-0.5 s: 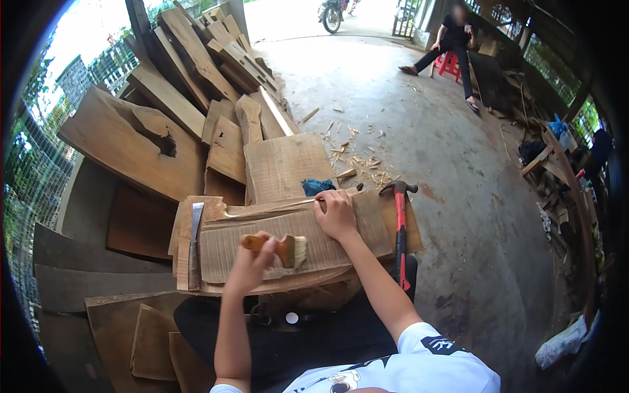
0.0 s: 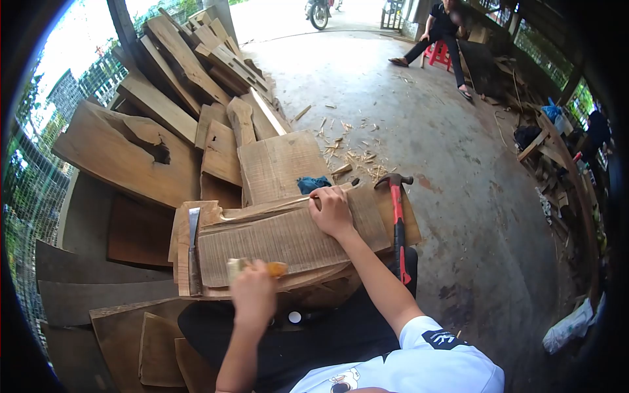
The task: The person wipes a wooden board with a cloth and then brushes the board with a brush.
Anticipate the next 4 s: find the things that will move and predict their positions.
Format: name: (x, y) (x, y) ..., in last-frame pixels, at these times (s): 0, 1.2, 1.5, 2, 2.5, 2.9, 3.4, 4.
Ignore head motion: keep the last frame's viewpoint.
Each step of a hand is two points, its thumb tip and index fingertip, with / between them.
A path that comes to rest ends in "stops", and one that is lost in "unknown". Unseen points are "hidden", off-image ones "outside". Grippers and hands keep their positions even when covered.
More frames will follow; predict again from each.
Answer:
wooden-handled paintbrush: (254, 269) (259, 257) (248, 260) (292, 257) (296, 262) (282, 267) (271, 267) (262, 254)
left hand: (267, 275)/(258, 274) (271, 258)/(263, 258) (244, 249)/(248, 257) (298, 263)/(288, 258) (309, 266)/(299, 261) (292, 276)/(284, 267) (280, 272)/(277, 269) (265, 251)/(262, 250)
right hand: (311, 201)/(313, 196) (312, 200)/(313, 197) (311, 199)/(313, 197) (309, 199)/(312, 191) (427, 265)/(387, 118) (294, 311)/(251, 159) (404, 300)/(390, 155) (308, 227)/(311, 214)

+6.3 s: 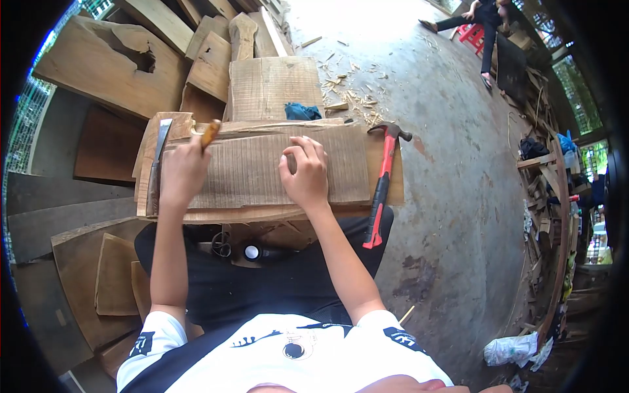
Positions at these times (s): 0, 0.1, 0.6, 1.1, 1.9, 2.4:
wooden-handled paintbrush: (202, 140) (228, 152) (198, 133) (189, 144) (199, 127) (184, 130)
left hand: (211, 150)/(202, 149) (237, 158)/(228, 154) (208, 140)/(200, 145) (192, 132)/(195, 140) (211, 130)/(204, 134) (188, 114)/(188, 124)

